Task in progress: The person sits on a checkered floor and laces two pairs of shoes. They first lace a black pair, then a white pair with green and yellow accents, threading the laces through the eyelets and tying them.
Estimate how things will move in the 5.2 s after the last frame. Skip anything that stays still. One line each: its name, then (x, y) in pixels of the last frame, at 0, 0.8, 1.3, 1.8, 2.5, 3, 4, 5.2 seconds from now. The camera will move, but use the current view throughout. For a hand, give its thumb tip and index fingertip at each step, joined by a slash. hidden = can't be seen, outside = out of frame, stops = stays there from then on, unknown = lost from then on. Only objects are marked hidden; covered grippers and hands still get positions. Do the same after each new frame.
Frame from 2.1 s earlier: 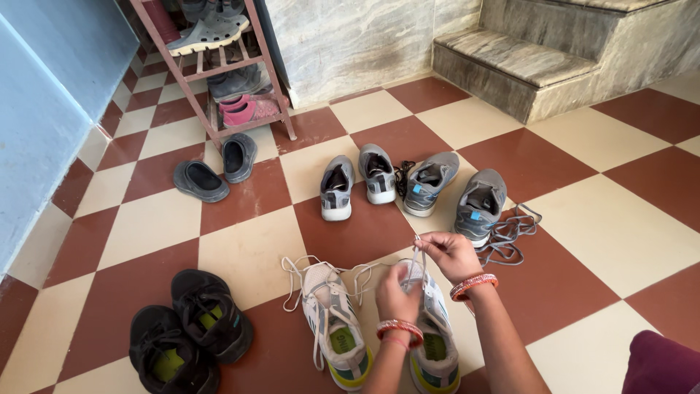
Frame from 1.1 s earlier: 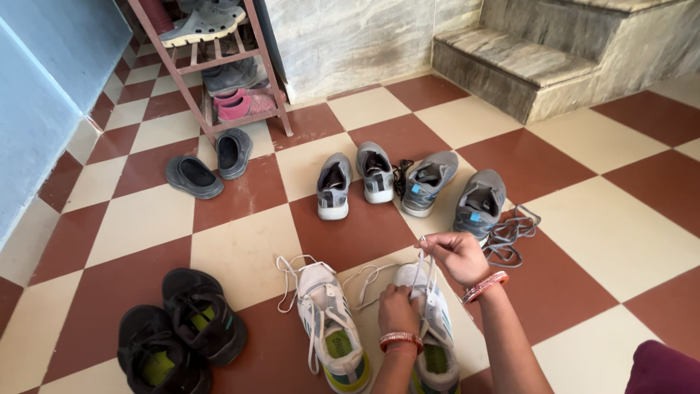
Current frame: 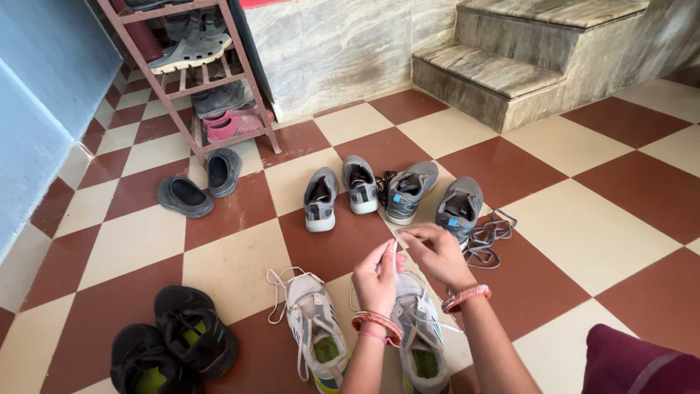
white sneaker with green and yellow accents: (418, 334) (418, 334) (413, 340) (412, 342) (407, 340) (404, 342) (409, 330) (411, 327)
white shoelace: (395, 263) (394, 269) (382, 256) (393, 286) (394, 295) (389, 295) (411, 237) (409, 254)
left hand: (395, 251)/(397, 243) (398, 268)/(408, 278) (384, 251)/(391, 274) (402, 291)/(387, 291) (395, 302)/(394, 303) (389, 294)/(392, 300) (405, 209)/(397, 222) (390, 304)/(384, 300)
right hand: (410, 247)/(409, 244) (425, 285)/(424, 273) (397, 322)/(397, 298) (407, 301)/(406, 299) (399, 316)/(400, 303) (402, 306)/(405, 310) (409, 251)/(403, 261) (411, 246)/(418, 264)

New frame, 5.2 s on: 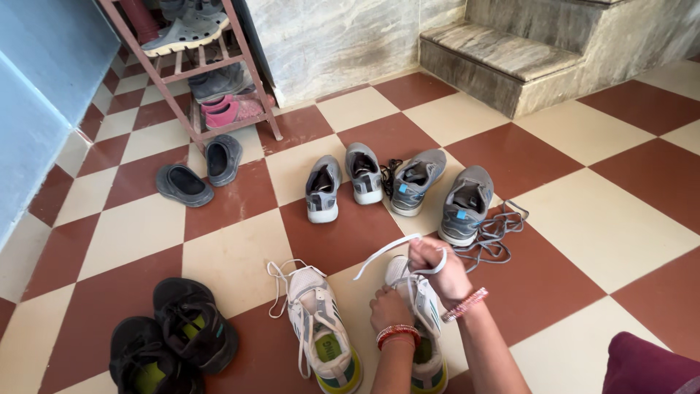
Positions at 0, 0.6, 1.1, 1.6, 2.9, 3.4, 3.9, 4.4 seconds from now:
white sneaker with green and yellow accents: (418, 323) (426, 330) (434, 336) (434, 336) (434, 336) (417, 333) (419, 333) (413, 333)
white shoelace: (416, 250) (429, 226) (436, 199) (446, 194) (406, 227) (413, 312) (419, 290) (404, 278)
left hand: (395, 298)/(389, 294) (425, 286)/(406, 271) (436, 159)/(443, 162) (454, 137)/(457, 122) (404, 150)/(411, 148) (415, 311)/(384, 304) (434, 312)/(409, 299) (402, 284)/(396, 289)
right hand: (418, 241)/(426, 260) (422, 203)/(422, 220) (426, 119)/(426, 144) (445, 81)/(419, 90) (463, 144)/(463, 155) (420, 254)/(424, 259) (437, 309)/(436, 291) (416, 311)/(429, 289)

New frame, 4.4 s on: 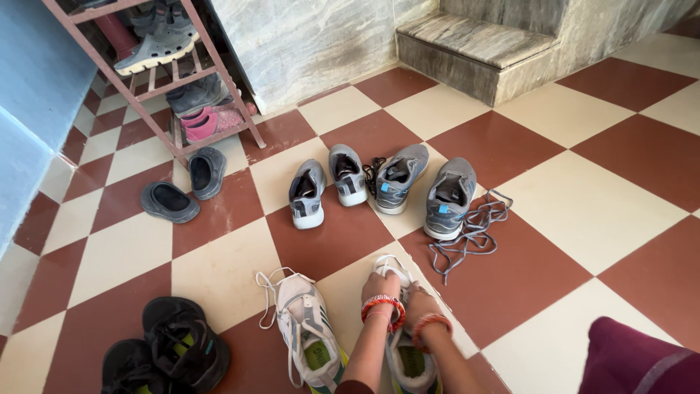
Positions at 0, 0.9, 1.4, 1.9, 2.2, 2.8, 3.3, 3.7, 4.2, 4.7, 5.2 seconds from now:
white sneaker with green and yellow accents: (405, 326) (389, 328) (385, 333) (394, 325) (399, 328) (408, 332) (427, 337) (416, 336) (392, 335) (390, 338) (381, 342)
white shoelace: (392, 271) (357, 271) (367, 317) (359, 322) (354, 319) (350, 307) (376, 306) (376, 278) (377, 294) (361, 282) (351, 311)
left hand: (390, 278)/(385, 283) (361, 272)/(358, 269) (351, 284)/(353, 299) (345, 269)/(355, 293) (355, 262)/(361, 282) (368, 270)/(367, 278) (404, 271)/(391, 282) (390, 269)/(384, 274) (368, 299)/(364, 295) (362, 276)/(359, 282) (355, 292)/(338, 302)
right hand: (406, 304)/(418, 280) (367, 306)/(398, 276) (374, 269)/(383, 282) (381, 263)/(399, 276) (387, 257)/(405, 258) (375, 243)/(376, 236) (381, 229)/(405, 252) (406, 258)/(417, 255) (365, 322)/(393, 298) (359, 312)/(382, 282) (360, 333)/(380, 294)

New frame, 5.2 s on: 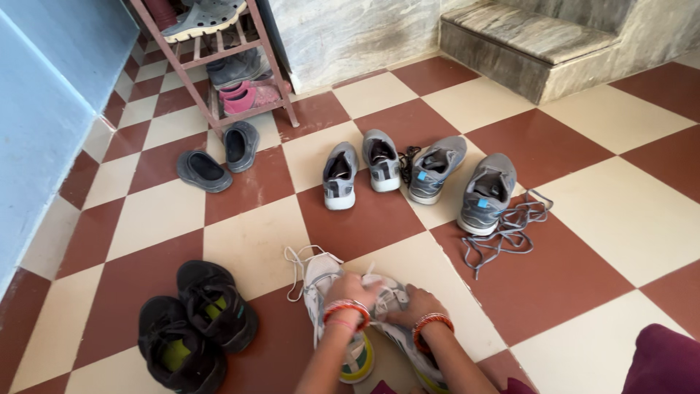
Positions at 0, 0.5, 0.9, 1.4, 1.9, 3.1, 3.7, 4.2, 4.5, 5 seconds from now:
white sneaker with green and yellow accents: (402, 331) (409, 335) (415, 339) (403, 333) (410, 335) (415, 332) stops
white shoelace: (378, 295) (383, 295) (392, 309) (393, 294) (404, 295) (406, 291) (377, 286) (359, 295) (359, 298) (364, 307)
left hand: (385, 278)/(366, 286) (388, 279)/(384, 288) (403, 273)/(396, 291) (399, 310)/(384, 297) (409, 310)/(394, 299) (399, 294)/(394, 294) (377, 269)/(375, 276) (396, 284)/(397, 265) (404, 287)/(391, 285) (405, 284)/(405, 285)
right hand: (384, 319)/(406, 284) (386, 316)/(412, 287) (393, 301)/(408, 281) (398, 282)/(398, 278) (418, 274)/(413, 276) (402, 319)/(434, 281) (398, 309)/(425, 278) (398, 303)/(417, 273) (400, 306)/(417, 275) (403, 309)/(417, 274)

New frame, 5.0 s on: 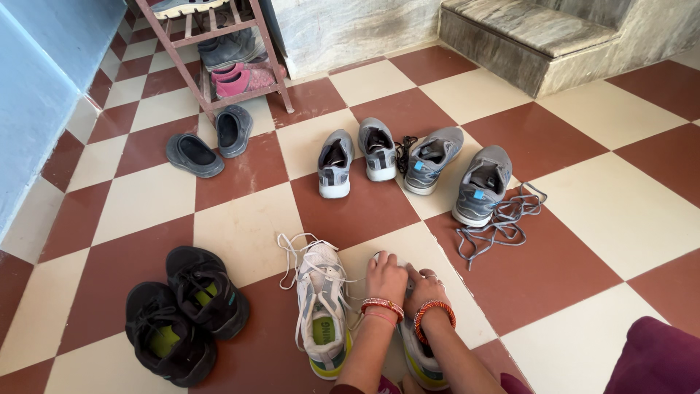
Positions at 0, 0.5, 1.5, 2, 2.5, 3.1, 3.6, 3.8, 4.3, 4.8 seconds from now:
white sneaker with green and yellow accents: (411, 322) (405, 323) (406, 312) (403, 315) (426, 342) stops
white shoelace: (357, 295) (392, 286) (381, 267) (398, 274) (394, 189) (402, 84) (390, 112) (383, 144) (387, 238) (426, 279)
left hand: (399, 273)/(398, 273) (399, 286)/(390, 288) (388, 238)/(384, 248) (406, 269)/(397, 269) (366, 134)/(352, 147) outside outside outside outside (383, 271)/(369, 263)
right hand: (396, 297)/(410, 262) (393, 300)/(408, 267) (401, 272)/(407, 257) (382, 290)/(402, 253) (381, 156)/(379, 172) outside outside outside outside (405, 241)/(399, 240)

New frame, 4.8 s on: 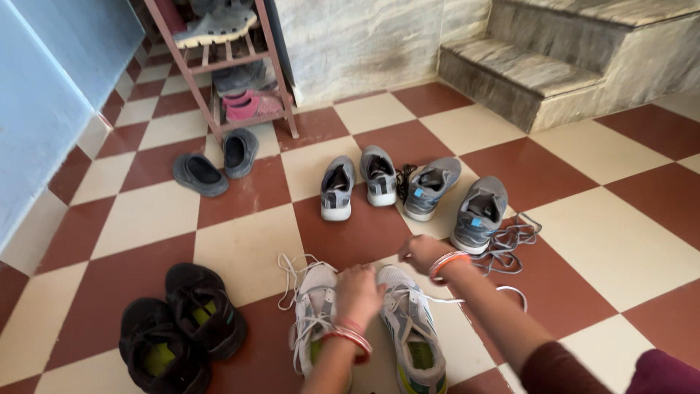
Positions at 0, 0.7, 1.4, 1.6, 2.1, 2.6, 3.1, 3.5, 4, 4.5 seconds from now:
white sneaker with green and yellow accents: (411, 331) (394, 312) (390, 310) (389, 314) (403, 328) (401, 327) (400, 329) (404, 329) stops
white shoelace: (427, 298) (426, 300) (418, 299) (419, 301) (414, 309) (406, 307) (411, 305) (407, 305) (403, 309) (398, 299)
left hand: (386, 288)/(373, 280) (392, 307)/(381, 291) (398, 313)/(385, 294) (396, 313)/(386, 295) (396, 306)/(390, 295) (397, 307)/(392, 295) (401, 304)/(396, 299) (398, 314)/(391, 303) (394, 322)/(393, 321) (392, 305)/(381, 313)
right hand: (407, 261)/(402, 260) (398, 298)/(389, 284) (408, 272)/(410, 273) (415, 287)/(415, 281) (412, 311)/(409, 309) (408, 311)/(404, 302) (411, 312)/(411, 290) (401, 317)/(412, 287) (407, 306)/(412, 288) (404, 305)/(414, 283)

